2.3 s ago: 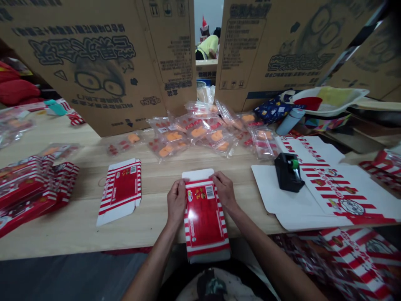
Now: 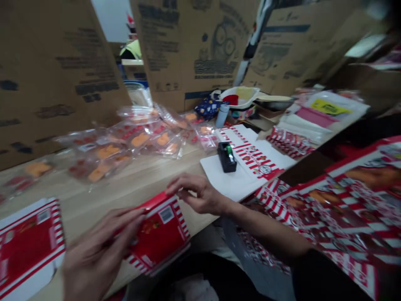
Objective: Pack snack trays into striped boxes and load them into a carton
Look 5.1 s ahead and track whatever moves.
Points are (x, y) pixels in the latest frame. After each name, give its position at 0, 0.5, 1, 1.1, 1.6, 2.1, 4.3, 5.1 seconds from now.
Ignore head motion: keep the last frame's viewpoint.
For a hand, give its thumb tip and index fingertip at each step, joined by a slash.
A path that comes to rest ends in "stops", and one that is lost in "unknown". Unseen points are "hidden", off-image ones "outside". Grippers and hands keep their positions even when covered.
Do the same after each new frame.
red-and-white striped box: (157, 232) (150, 190) (152, 189) (151, 192) (138, 198) (136, 198) (159, 244) (160, 252)
snack tray in clear wrapper: hidden hidden hidden hidden hidden hidden (174, 131) (158, 176)
right hand: (184, 190)/(178, 192) (232, 159)/(232, 161) (231, 171)/(235, 175) (228, 172)/(231, 174) (140, 201)/(142, 172) (139, 202)/(146, 166) (185, 128)/(187, 125) (172, 185)/(170, 176)

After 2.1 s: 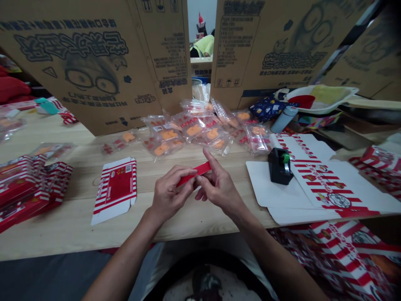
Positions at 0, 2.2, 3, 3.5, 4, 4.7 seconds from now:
red-and-white striped box: (194, 175) (197, 220) (199, 227) (201, 229) (199, 231) (187, 180)
snack tray in clear wrapper: hidden (227, 125) (207, 163) (198, 171) (197, 185) hidden
left hand: (193, 181)/(198, 173) (185, 182)/(182, 181) (186, 188)/(185, 181) (184, 189)/(185, 187) (182, 190)/(182, 186) (169, 196)/(160, 184)
right hand: (197, 179)/(204, 151) (241, 123)/(244, 120) (218, 174)/(217, 166) (214, 184)/(221, 184) (209, 188)/(203, 189) (217, 188)/(202, 175)

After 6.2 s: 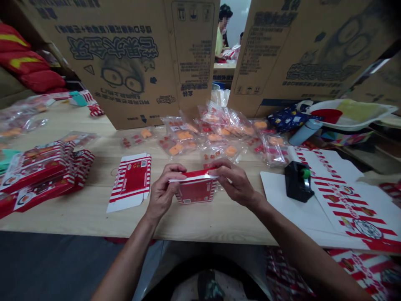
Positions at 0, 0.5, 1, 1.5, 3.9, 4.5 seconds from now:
red-and-white striped box: (195, 186) (193, 186) (193, 188) (195, 195) (239, 188) (224, 188)
left hand: (181, 184)/(185, 179) (190, 180)/(183, 161) (184, 184)/(186, 163) (180, 186)/(193, 182) (224, 183)/(226, 183) (217, 192)/(218, 180)
right hand: (220, 177)/(210, 177) (212, 179)/(198, 172) (209, 176)/(203, 168) (215, 188)/(198, 179) (306, 194)/(309, 201) (223, 187)/(226, 166)

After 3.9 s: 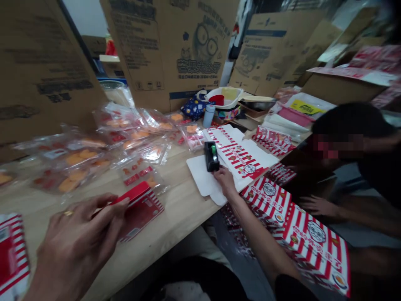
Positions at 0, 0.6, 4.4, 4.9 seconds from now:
red-and-white striped box: (10, 255) (10, 255) outside outside
left hand: (124, 212)/(128, 209) (107, 233)/(96, 222) outside unknown
right hand: (217, 171)/(220, 175) (111, 223)/(128, 187) (98, 239)/(104, 226) (63, 234)/(71, 219)

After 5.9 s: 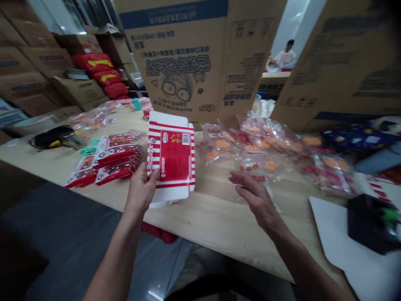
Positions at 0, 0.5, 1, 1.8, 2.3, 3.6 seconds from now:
red-and-white striped box: (170, 157) (257, 190) (249, 193) (266, 205) (251, 205) (255, 236)
left hand: (165, 170)/(162, 165) (223, 199)/(240, 198) (243, 208)/(243, 183) (255, 218)/(258, 212) (237, 199)/(236, 204) (250, 193)/(249, 188)
right hand: (236, 186)/(231, 175) (287, 205)/(278, 195) (274, 202)/(264, 202) (284, 175)/(270, 183) (277, 177)/(266, 179) (263, 201)/(252, 198)

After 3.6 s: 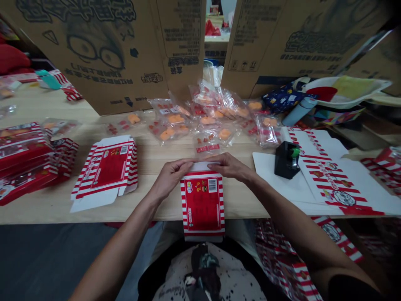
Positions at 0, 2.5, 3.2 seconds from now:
red-and-white striped box: (203, 201) (200, 163) (195, 162)
left hand: (194, 165)/(197, 161) (191, 165)/(193, 164) (189, 171)/(195, 163)
right hand: (209, 169)/(201, 169) (287, 177)/(290, 180) (195, 164)/(202, 141)

